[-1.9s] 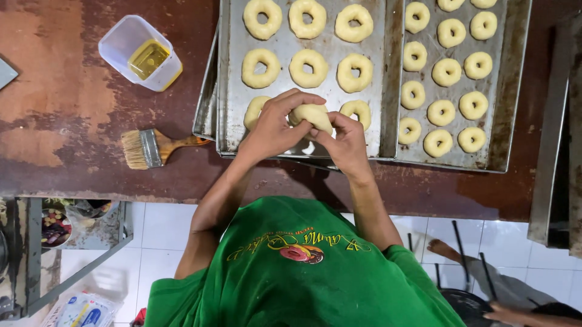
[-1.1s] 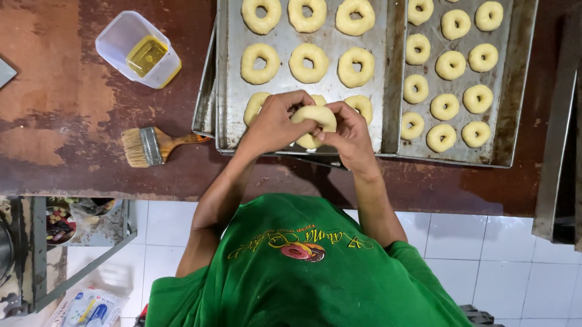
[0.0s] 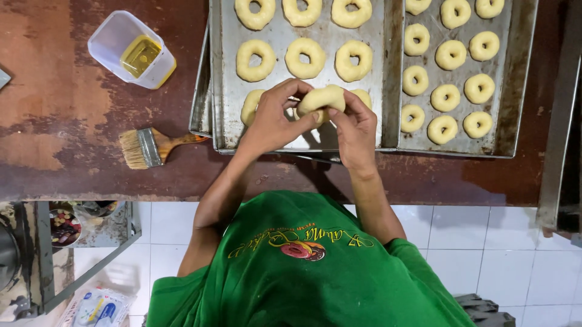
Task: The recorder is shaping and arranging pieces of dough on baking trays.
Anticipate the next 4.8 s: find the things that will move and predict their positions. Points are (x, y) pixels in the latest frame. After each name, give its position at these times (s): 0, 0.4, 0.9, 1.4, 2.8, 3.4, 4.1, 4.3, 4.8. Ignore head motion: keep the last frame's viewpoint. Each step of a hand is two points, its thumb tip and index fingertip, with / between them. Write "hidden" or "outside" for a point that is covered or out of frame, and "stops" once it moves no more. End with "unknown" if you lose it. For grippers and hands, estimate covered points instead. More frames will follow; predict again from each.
left hand: (314, 113)/(314, 92) (312, 116)/(321, 89) (319, 121)/(321, 84) (313, 114)/(325, 84) (315, 105)/(320, 80) (319, 117)/(324, 91) (318, 106)/(322, 68) (318, 109)/(320, 89) (315, 103)/(313, 75)
right hand: (330, 111)/(333, 90) (323, 122)/(327, 93) (329, 110)/(331, 93) (325, 111)/(324, 99) (318, 116)/(329, 81) (325, 122)/(329, 93) (330, 124)/(332, 82) (329, 112)/(329, 92) (327, 106)/(326, 90)

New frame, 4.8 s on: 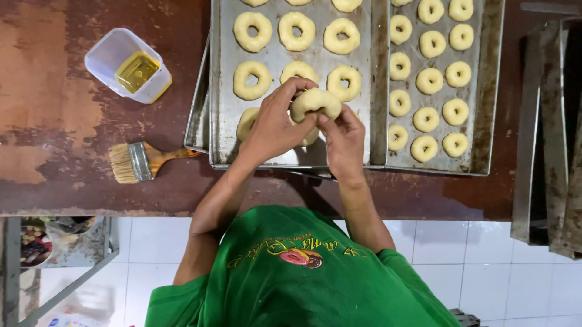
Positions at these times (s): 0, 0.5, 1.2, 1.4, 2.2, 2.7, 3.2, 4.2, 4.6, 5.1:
raw dough ring: (316, 104) (310, 119) (310, 121) (313, 123) (306, 119) (306, 127) (308, 124) (313, 123) (310, 123) (311, 119)
left hand: (312, 114)/(311, 89) (306, 124)/(310, 103) (307, 128)/(313, 93) (308, 133)/(318, 98) (305, 123)/(312, 103) (300, 130)/(305, 116) (306, 128)/(312, 108) (310, 128)/(325, 106) (306, 122)/(323, 98) (307, 125)/(313, 102)
right hand: (321, 118)/(321, 104) (312, 134)/(323, 93) (316, 130)/(315, 114) (316, 130)/(317, 110) (311, 131)/(317, 105) (312, 134)/(308, 126) (311, 133)/(318, 105) (317, 127)/(321, 107) (313, 132)/(317, 111) (319, 126)/(325, 102)

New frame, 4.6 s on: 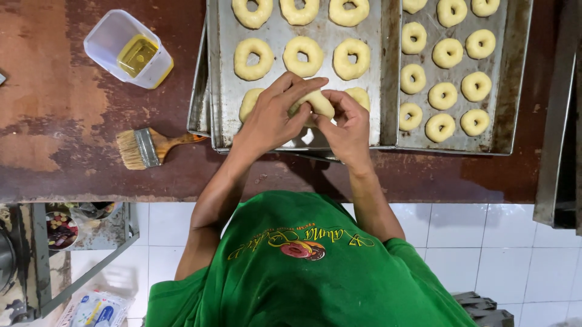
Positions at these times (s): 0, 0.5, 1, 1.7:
raw dough ring: (313, 105) (314, 101) (308, 90) (317, 91)
left hand: (307, 105)/(325, 77) (309, 108)/(314, 82) (308, 96)/(311, 77) (311, 97)/(311, 76)
right hand: (317, 115)/(320, 92) (322, 108)/(329, 82) (320, 106)/(315, 81) (320, 97)/(322, 77)

